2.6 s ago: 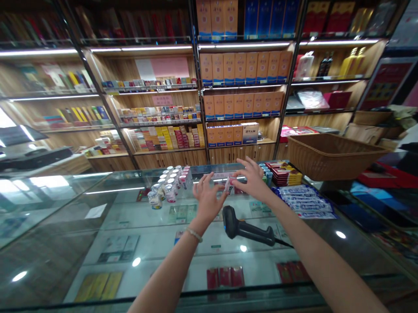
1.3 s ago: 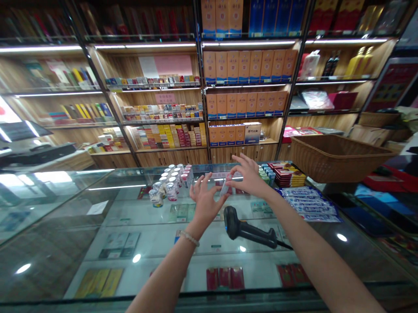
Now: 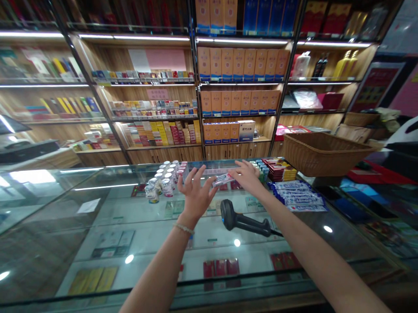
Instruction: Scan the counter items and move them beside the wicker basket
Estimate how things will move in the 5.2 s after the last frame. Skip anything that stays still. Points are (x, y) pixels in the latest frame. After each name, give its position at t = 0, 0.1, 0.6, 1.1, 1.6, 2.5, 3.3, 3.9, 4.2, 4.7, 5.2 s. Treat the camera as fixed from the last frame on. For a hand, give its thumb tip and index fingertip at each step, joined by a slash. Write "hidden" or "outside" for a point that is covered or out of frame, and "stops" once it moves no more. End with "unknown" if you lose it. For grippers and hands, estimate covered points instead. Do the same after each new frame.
black handheld barcode scanner: (242, 221) (242, 221) (242, 221) (239, 219) (244, 196) (236, 208) (237, 221) (241, 224) stops
right hand: (228, 170)/(229, 178) (229, 171)/(230, 179) (229, 196)/(235, 176) (235, 230)/(236, 217) (243, 208)/(238, 197) (239, 222)/(237, 205) (238, 230)/(237, 218) (226, 180)/(230, 174) (223, 177)/(227, 176) (226, 180)/(227, 175) (226, 183)/(223, 177)

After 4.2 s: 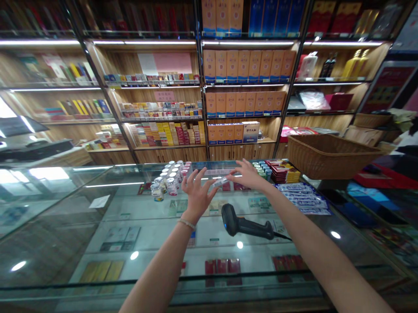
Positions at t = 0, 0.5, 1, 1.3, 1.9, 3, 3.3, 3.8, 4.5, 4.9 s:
small pink and white candy tube: (220, 182) (224, 182) (224, 185) (228, 179) (248, 168) (247, 174) stops
left hand: (217, 186)/(215, 182) (219, 187)/(216, 179) (221, 185)/(220, 183) (224, 180)/(222, 178) (245, 169)/(244, 168) (246, 173)/(244, 174) (243, 174)/(246, 165) (244, 174)/(246, 167) (244, 172)/(247, 164) (242, 172)/(243, 156)
right hand: (226, 178)/(230, 176) (229, 181)/(230, 175) (228, 184)/(225, 177) (233, 175)/(230, 170) (252, 164)/(251, 162) (252, 171)/(250, 169) (252, 172)/(252, 167) (252, 171)/(252, 168) (252, 170)/(252, 165) (252, 169)/(253, 156)

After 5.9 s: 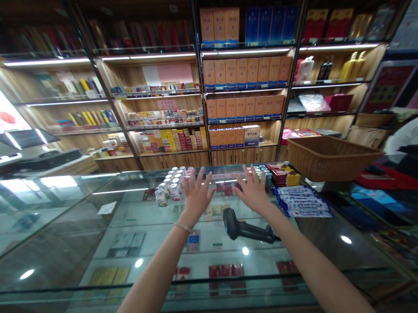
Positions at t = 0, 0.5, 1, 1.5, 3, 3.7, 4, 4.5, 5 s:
small pink and white candy tube: hidden hidden (186, 184) (186, 184) (195, 185) (209, 187) (221, 191) (234, 187) (234, 187)
left hand: (213, 188)/(211, 174) (204, 194)/(201, 180) (186, 191)/(180, 178) (182, 196)/(176, 182) (192, 195)/(186, 183) (207, 195)/(204, 192) (215, 197)/(212, 193) (226, 191)/(225, 187) (225, 191)/(224, 188)
right hand: (234, 187)/(234, 174) (236, 193)/(235, 182) (221, 190)/(220, 180) (193, 186)/(191, 177) (195, 184)/(196, 181) (213, 186)/(213, 182) (231, 191)/(230, 186) (244, 188)/(244, 183) (244, 195)/(243, 184)

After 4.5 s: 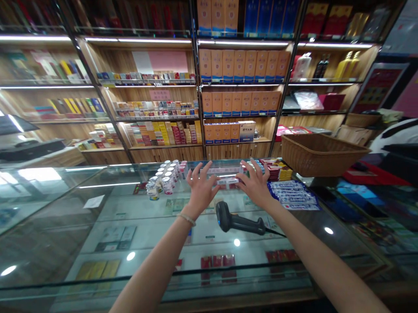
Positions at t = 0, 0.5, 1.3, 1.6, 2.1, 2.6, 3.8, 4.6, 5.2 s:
black handheld barcode scanner: (236, 222) (236, 222) (237, 199) (241, 194) (235, 204) (234, 202) (237, 217) stops
small pink and white candy tube: (227, 182) (227, 181) (217, 182) (218, 182) (218, 183) (217, 182) (219, 181) (224, 181) (222, 186)
left hand: (220, 186)/(218, 181) (218, 186)/(217, 182) (211, 186)/(209, 183) (211, 186)/(209, 184) (210, 187)/(209, 185) (211, 186)/(209, 184) (214, 185)/(211, 183) (220, 189)/(216, 179) (219, 186)/(219, 184)
right hand: (237, 183)/(238, 178) (237, 190)/(236, 178) (240, 213)/(236, 203) (244, 205)/(238, 197) (240, 218)/(238, 207) (240, 213)/(239, 204) (227, 178)/(231, 174) (227, 182)/(227, 176) (227, 185)/(223, 179)

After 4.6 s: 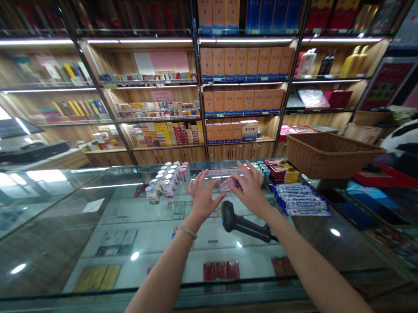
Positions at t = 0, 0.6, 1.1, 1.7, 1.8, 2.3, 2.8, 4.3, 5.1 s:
small pink and white candy tube: (227, 184) (226, 189) (227, 188) (245, 176) (248, 176) (248, 177) (248, 178) (249, 175) (248, 173)
left hand: (223, 192)/(219, 182) (222, 190)/(221, 187) (222, 188)/(222, 187) (242, 173)/(240, 175) (245, 174)/(243, 176) (244, 176)/(244, 177) (244, 177)/(244, 178) (244, 173)/(247, 169) (243, 172)/(245, 168)
right hand: (230, 186)/(230, 179) (230, 188)/(226, 182) (232, 185)/(230, 185) (250, 171)/(248, 170) (253, 171)/(251, 171) (253, 174)/(251, 173) (252, 176)/(251, 174) (251, 174)/(252, 170) (251, 175)/(250, 169)

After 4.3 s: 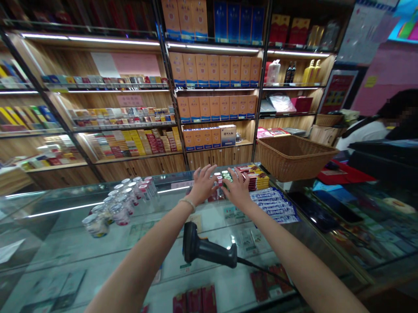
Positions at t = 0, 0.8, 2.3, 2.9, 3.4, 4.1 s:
left hand: (216, 186)/(218, 181) (215, 185)/(217, 181) (201, 180)/(199, 164) (174, 199)/(171, 181) (156, 215)/(153, 197) (145, 214)/(143, 198)
right hand: (222, 187)/(223, 182) (222, 188)/(222, 182) (214, 187)/(214, 170) (191, 204)/(191, 185) (188, 219)/(190, 198) (188, 219)/(185, 202)

